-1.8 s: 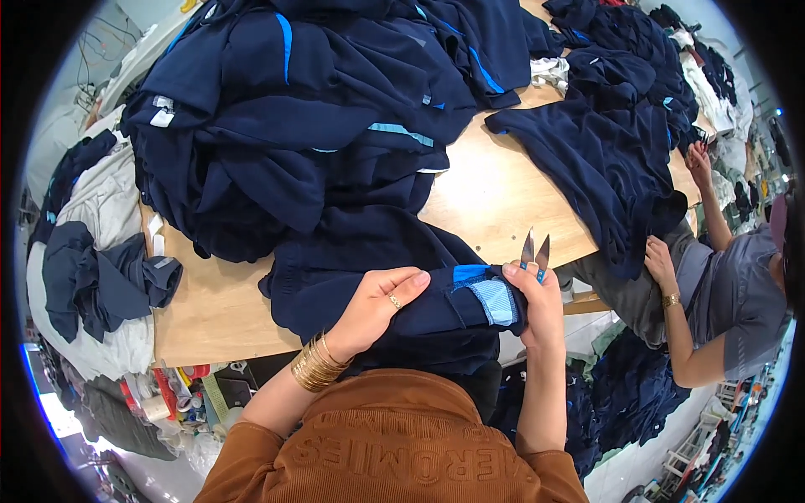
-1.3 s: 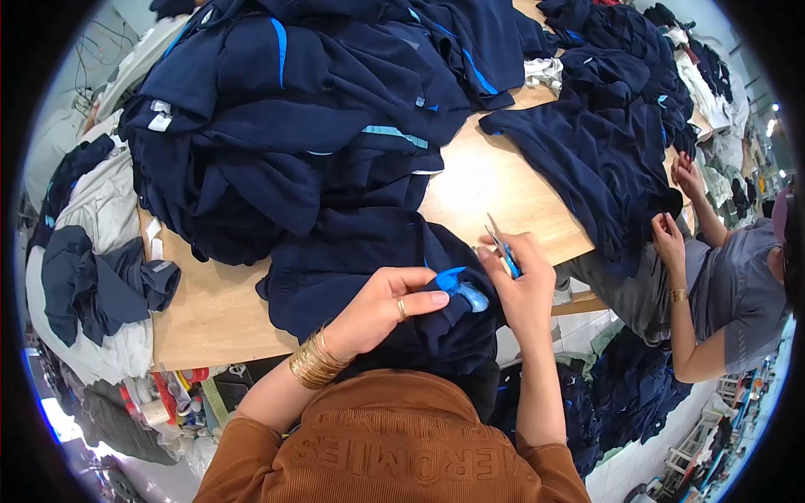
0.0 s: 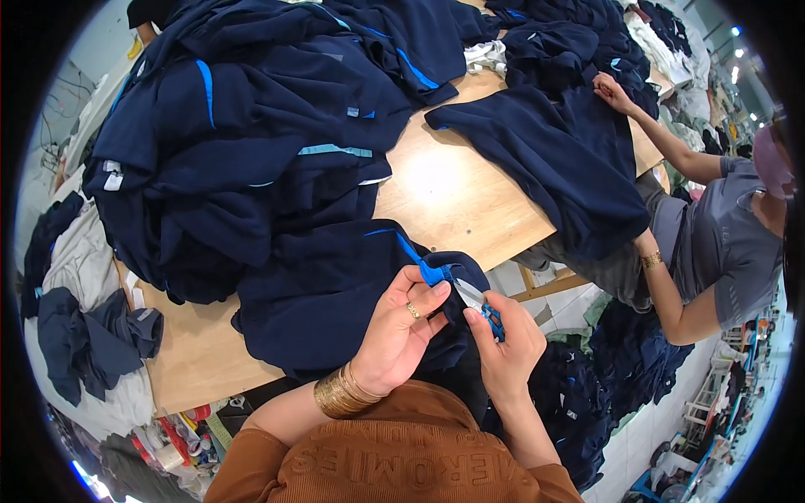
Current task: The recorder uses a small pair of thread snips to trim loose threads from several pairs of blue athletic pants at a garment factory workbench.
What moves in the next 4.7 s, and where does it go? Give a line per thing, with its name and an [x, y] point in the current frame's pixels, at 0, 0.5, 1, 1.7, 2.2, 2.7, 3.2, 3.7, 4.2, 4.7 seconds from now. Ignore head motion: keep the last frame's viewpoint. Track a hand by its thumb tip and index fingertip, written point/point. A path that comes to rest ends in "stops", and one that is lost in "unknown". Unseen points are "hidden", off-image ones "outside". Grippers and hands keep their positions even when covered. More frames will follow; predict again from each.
navy athletic shorts with blue trim: [352, 296] [357, 288] [350, 288] [349, 285] [344, 285] [372, 299] [378, 304] [414, 292] [381, 293] [374, 306]
blue-handled thread snips: [484, 311] [491, 308] [494, 326] [487, 320] [514, 363] [515, 298] [516, 287] [604, 249] [508, 227] [472, 276]
left hand: [440, 284]/[436, 275] [448, 280]/[448, 270] [429, 263]/[430, 263] [425, 260]/[431, 258] [413, 252]/[423, 250] [322, 252]/[331, 244] [431, 246]/[436, 220] [411, 222]/[402, 236] [379, 257]/[371, 252] [415, 253]/[407, 251]
right hand: [467, 311]/[488, 299] [473, 307]/[492, 295] [462, 309]/[477, 290] [464, 301]/[471, 291] [493, 366]/[490, 362] [495, 292]/[497, 303] [491, 282]/[497, 291] [566, 248]/[569, 251] [493, 229]/[498, 222] [448, 277]/[447, 269]

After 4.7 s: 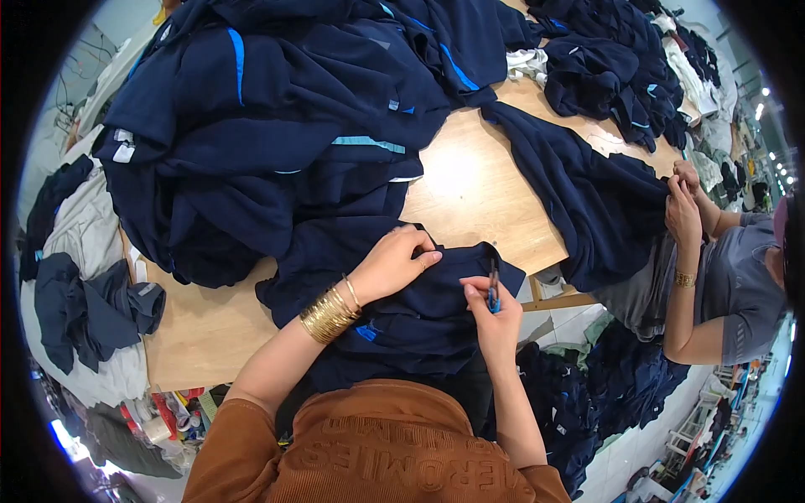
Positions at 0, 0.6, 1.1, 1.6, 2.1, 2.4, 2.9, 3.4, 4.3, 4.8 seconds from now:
navy athletic shorts with blue trim: [390, 308] [393, 301] [381, 156] [401, 52] [453, 202] [454, 195] [462, 197] [467, 191] [467, 199] [464, 199]
blue-handled thread snips: [493, 289] [465, 347] [733, 154] [631, 207] [570, 234] [536, 282] [526, 325] [510, 314] [547, 305] [549, 318]
left hand: [438, 258]/[429, 254] [417, 225]/[419, 238] [260, 67]/[256, 34] [259, 138]/[242, 25] [430, 295]/[449, 292] [448, 277]/[463, 294] [465, 285]/[481, 287] [479, 312]/[493, 291] [491, 305]/[487, 304] [484, 299]/[488, 299]
right hand: [469, 287]/[468, 278] [444, 343]/[470, 324] [690, 114]/[690, 87] unknown

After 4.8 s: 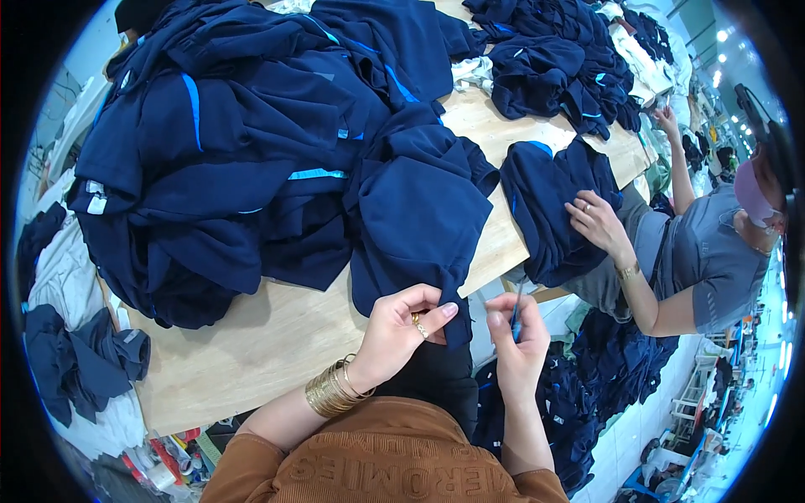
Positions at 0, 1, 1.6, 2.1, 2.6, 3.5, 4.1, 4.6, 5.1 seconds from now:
navy athletic shorts with blue trim: [419, 216] [421, 217] [422, 216] [423, 218] [422, 218] [407, 225] [407, 231] stops
blue-handled thread snips: [516, 317] [483, 327] [491, 336] [485, 335] [503, 335] [506, 244] [486, 254] [462, 343] [519, 327]
left hand: [451, 308]/[454, 308] [452, 310]/[452, 310] [436, 303]/[439, 303] [442, 307]/[437, 305] [444, 307]/[444, 301] [360, 285]/[364, 314] [404, 320]/[407, 339] [411, 304]/[425, 320] [409, 302]/[418, 322]
right hand: [487, 314]/[494, 303] [469, 327]/[484, 324] [477, 332]/[487, 329] [467, 333]/[489, 326] [477, 330]/[493, 313] [468, 245]/[465, 246] [458, 252]/[463, 247] [427, 336]/[424, 327] [471, 325]/[469, 325]

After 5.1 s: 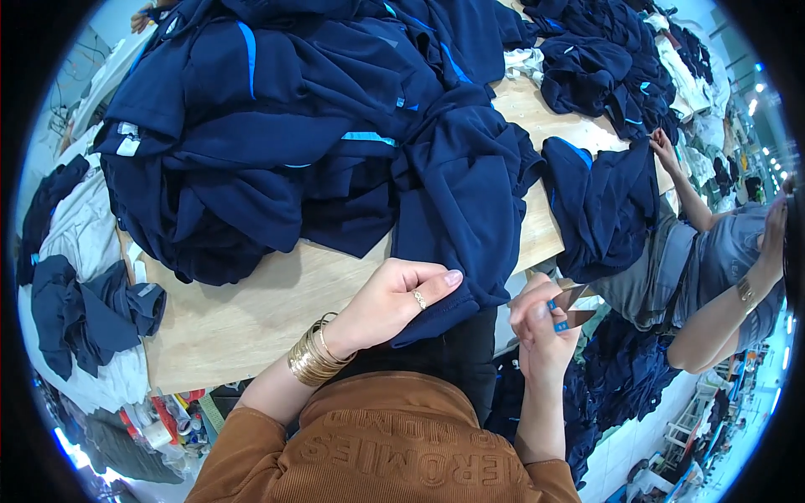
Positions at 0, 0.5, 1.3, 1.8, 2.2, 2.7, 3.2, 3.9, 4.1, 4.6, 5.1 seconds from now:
blue-handled thread snips: [562, 313] [491, 346] [524, 329] [473, 331] [493, 356] [513, 317] [495, 306] [498, 300] [537, 291] [538, 269] [531, 264]
left hand: [458, 276]/[461, 299] [464, 280]/[465, 302] [449, 309]/[467, 288] [444, 278]/[447, 269] [456, 304]/[462, 283] [445, 300]/[442, 294] [445, 323]/[441, 316] [449, 327]/[445, 320] [432, 319]/[424, 313] [363, 280]/[359, 276] [471, 285]/[469, 288]
right hand: [517, 306]/[514, 306] [457, 327]/[459, 316] [490, 314]/[497, 307] [451, 315]/[465, 307] [452, 337]/[464, 334] [496, 319]/[502, 303] [476, 311]/[504, 296] [480, 303]/[504, 288] [489, 296]/[510, 259] [506, 276]/[507, 269] [500, 275]/[500, 259]

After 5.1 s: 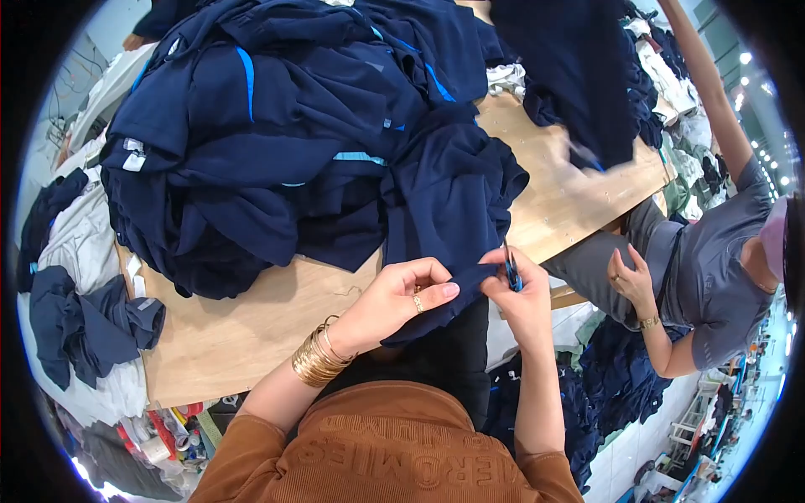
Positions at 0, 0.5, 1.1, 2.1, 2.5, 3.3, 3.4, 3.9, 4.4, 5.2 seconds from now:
blue-handled thread snips: [512, 270] [510, 329] [520, 328] [527, 335] [519, 325] [551, 324] [549, 326] [528, 324] [508, 321] [537, 334]
left hand: [454, 292]/[453, 295] [455, 290]/[457, 287] [458, 292]/[451, 269] [456, 293]/[450, 269] [460, 297]/[454, 272] [463, 302]/[458, 275] [465, 300]/[461, 276] [474, 309]/[478, 293] [463, 301]/[461, 295] [462, 305]/[459, 285]
right hand: [483, 282]/[482, 267] [471, 308]/[480, 293] [481, 309]/[490, 298] [485, 326]/[494, 316] [487, 307]/[493, 304] [513, 306]/[517, 302] [513, 308]/[518, 304] [490, 326]/[501, 315] [487, 322]/[512, 313] [489, 318]/[507, 310]

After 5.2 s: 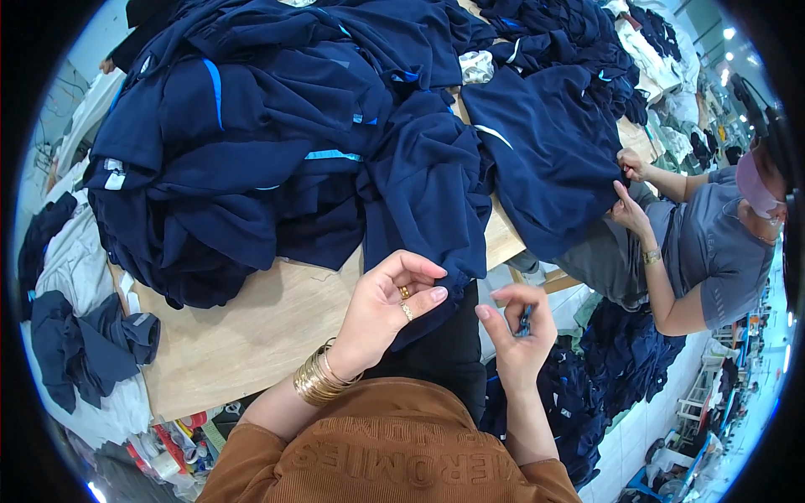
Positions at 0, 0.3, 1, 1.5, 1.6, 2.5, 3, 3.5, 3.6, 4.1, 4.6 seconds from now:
blue-handled thread snips: [525, 321] [500, 320] [516, 312] [491, 317] [490, 314] [483, 322] [482, 317] [498, 313] [495, 314] [488, 312] [490, 328]
left hand: [443, 295]/[438, 275] [445, 298]/[438, 273] [445, 297]/[440, 269] [446, 294]/[438, 261] [446, 295]/[438, 261] [439, 289]/[434, 259] [438, 291]/[434, 262] [439, 297]/[438, 259] stops
right hand: [474, 307]/[491, 297] [456, 304]/[472, 298] [476, 306]/[482, 302] [470, 319]/[492, 308] [469, 318]/[491, 307] [461, 324]/[486, 311] [464, 316]/[486, 309] [475, 312]/[493, 304] [474, 313]/[492, 305] [466, 313]/[489, 303] [462, 312]/[480, 292]

